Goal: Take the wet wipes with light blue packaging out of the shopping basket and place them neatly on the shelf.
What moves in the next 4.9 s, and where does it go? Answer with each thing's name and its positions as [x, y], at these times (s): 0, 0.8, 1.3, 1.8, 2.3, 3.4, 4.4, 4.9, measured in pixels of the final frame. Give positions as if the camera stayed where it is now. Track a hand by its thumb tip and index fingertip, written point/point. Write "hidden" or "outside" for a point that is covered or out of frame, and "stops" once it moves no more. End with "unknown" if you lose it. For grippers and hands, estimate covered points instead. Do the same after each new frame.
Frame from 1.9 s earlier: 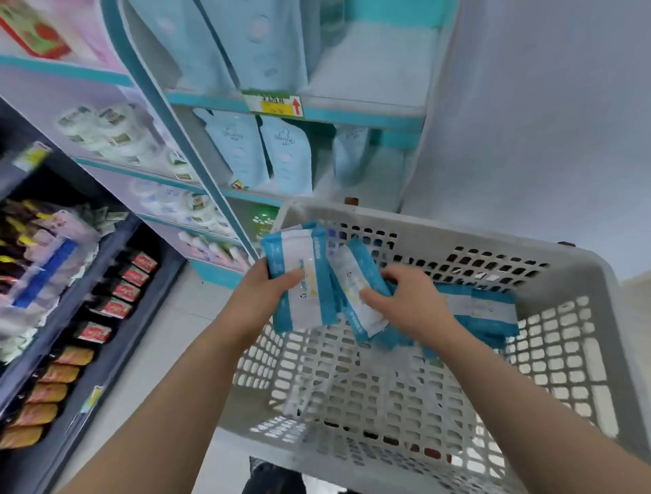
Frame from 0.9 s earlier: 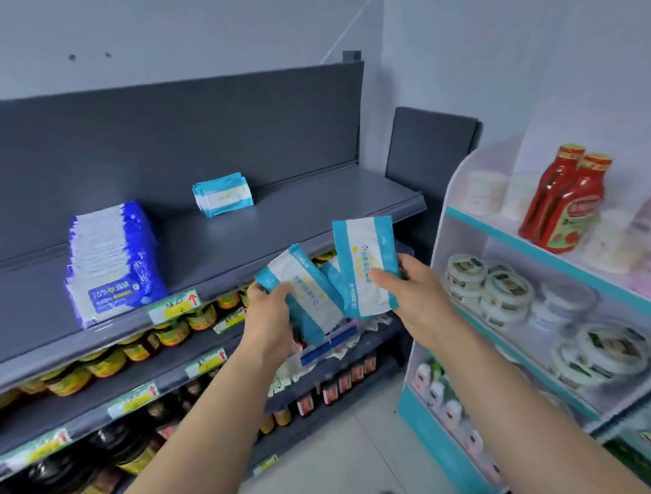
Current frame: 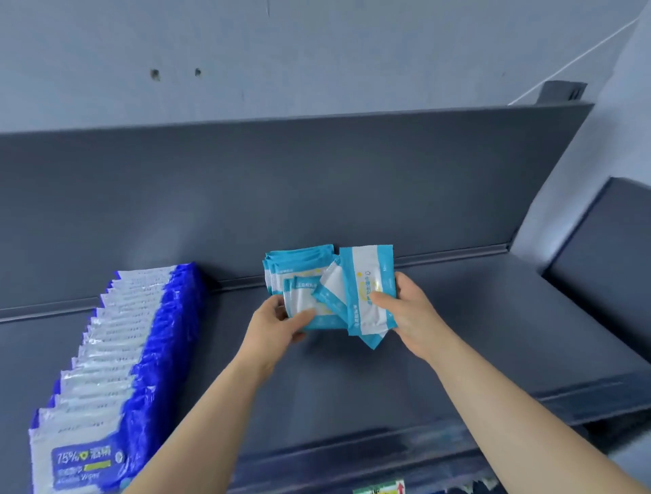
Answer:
bunch of light blue wet wipe packs: [309, 301] [290, 286] hidden hidden hidden hidden hidden hidden
bunch of light blue wet wipe packs: [362, 291] [349, 275] [340, 270] [321, 291] [309, 298] [283, 345] hidden hidden
left hand: [311, 313]/[303, 301] [285, 292]/[276, 301] [292, 302]/[279, 308] [308, 313]/[285, 313] [302, 309]/[283, 285] [350, 486]/[351, 466] unknown
right hand: [370, 294]/[369, 277] [359, 278]/[358, 265] [351, 274]/[347, 260] [328, 306]/[331, 294] [320, 309]/[331, 280] outside/[441, 472] unknown

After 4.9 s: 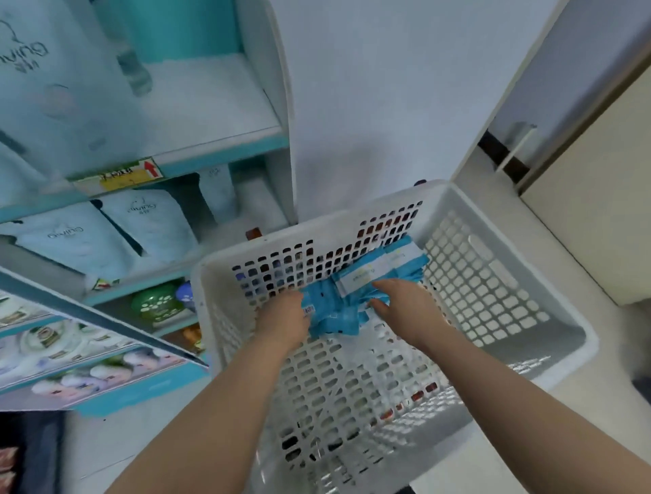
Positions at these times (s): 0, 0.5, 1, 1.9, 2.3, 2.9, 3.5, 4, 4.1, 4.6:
bunch of light blue wet wipe packs: [325, 306] [312, 314] [316, 312] [326, 299] [322, 302] [326, 307] [347, 293] [260, 299] [194, 327] hidden
bunch of light blue wet wipe packs: [379, 268] [379, 268] [379, 268] [379, 268] [376, 272] [386, 274] [385, 271] [337, 236] [288, 234] outside
left hand: [308, 313]/[308, 313] [300, 322]/[293, 309] [299, 337]/[289, 318] [325, 310]/[314, 296] [321, 310]/[312, 302] [326, 318]/[318, 313] [349, 302]/[340, 291] [272, 315]/[245, 306] [217, 347]/[181, 337] unknown
right hand: [371, 295]/[371, 279] [346, 301]/[340, 292] [341, 304]/[334, 297] [366, 275]/[357, 265] [371, 281]/[364, 258] [367, 295]/[361, 272] [391, 270]/[389, 258] [344, 233]/[347, 233] [296, 231]/[297, 221] outside

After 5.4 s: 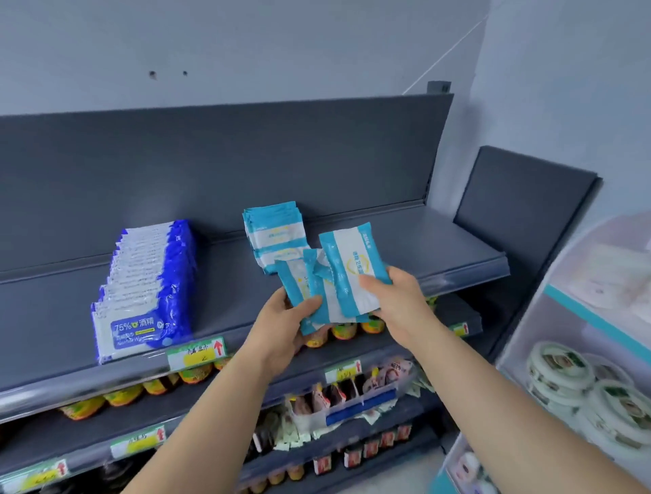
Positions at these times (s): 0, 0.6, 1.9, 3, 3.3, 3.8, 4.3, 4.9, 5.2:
bunch of light blue wet wipe packs: [303, 290] [281, 255] [269, 249] [279, 246] [283, 226] [280, 231] [279, 236] stops
bunch of light blue wet wipe packs: [352, 271] [322, 228] [312, 229] [294, 264] [288, 236] [285, 254] stops
left hand: [318, 300]/[316, 287] [274, 250]/[268, 244] [267, 252]/[264, 258] [292, 267]/[275, 246] [287, 258]/[262, 221] [277, 259]/[258, 240] [277, 257]/[255, 242] [274, 259]/[251, 248] [267, 246]/[252, 228]
right hand: [358, 276]/[359, 268] [333, 227]/[331, 222] [323, 231]/[318, 228] [293, 259]/[295, 233] [297, 245]/[298, 212] [299, 248]/[299, 229] [294, 254]/[298, 230] [294, 256]/[301, 233] [313, 243]/[318, 226]

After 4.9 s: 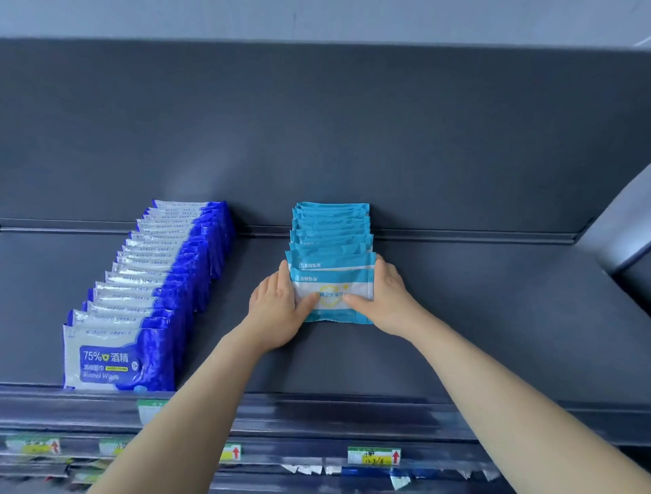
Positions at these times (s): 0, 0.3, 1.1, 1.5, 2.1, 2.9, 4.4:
left hand: [316, 291]/[291, 262] [306, 277]/[293, 242] unknown
right hand: [343, 295]/[364, 257] [375, 291]/[390, 261] unknown

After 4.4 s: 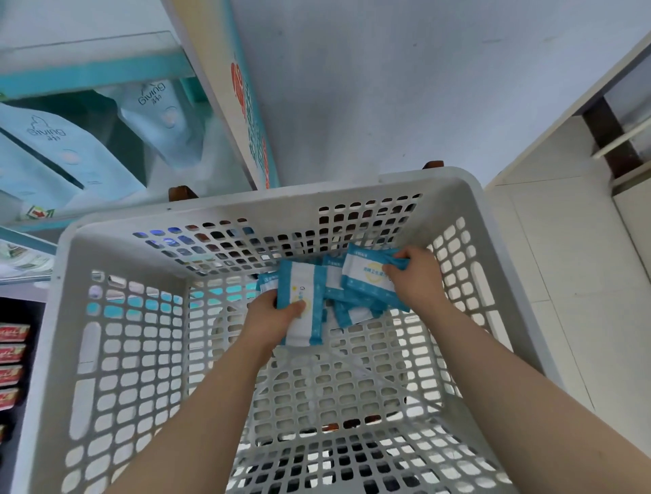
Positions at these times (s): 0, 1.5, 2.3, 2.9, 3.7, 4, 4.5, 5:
bunch of light blue wet wipe packs: [303, 300] outside hidden hidden hidden hidden hidden hidden
bunch of light blue wet wipe packs: [372, 275] outside hidden hidden hidden hidden outside hidden
left hand: [302, 302]/[298, 292] outside unknown
right hand: [389, 263]/[395, 260] outside unknown

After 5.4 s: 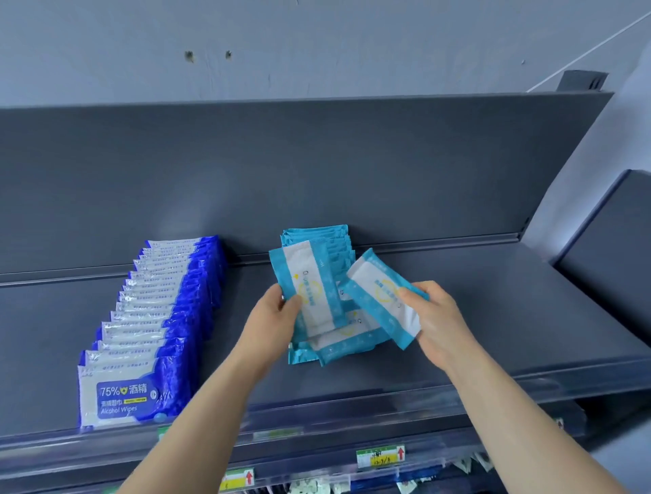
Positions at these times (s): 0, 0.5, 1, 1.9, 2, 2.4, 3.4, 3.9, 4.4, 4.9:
bunch of light blue wet wipe packs: [341, 336] [318, 334] [328, 306] [323, 294] [324, 296] [329, 300] hidden hidden hidden hidden
bunch of light blue wet wipe packs: [382, 297] [371, 327] [353, 337] [328, 322] [330, 324] [337, 335] hidden hidden hidden hidden
left hand: [298, 298]/[307, 295] [313, 311]/[306, 310] [327, 337]/[306, 317] [313, 333]/[299, 288] [317, 339]/[303, 295] [308, 323]/[273, 280] unknown
right hand: [398, 289]/[399, 291] [379, 327]/[377, 311] [355, 337]/[358, 307] [333, 340]/[345, 266] [333, 341]/[345, 268] [347, 331]/[359, 263] unknown

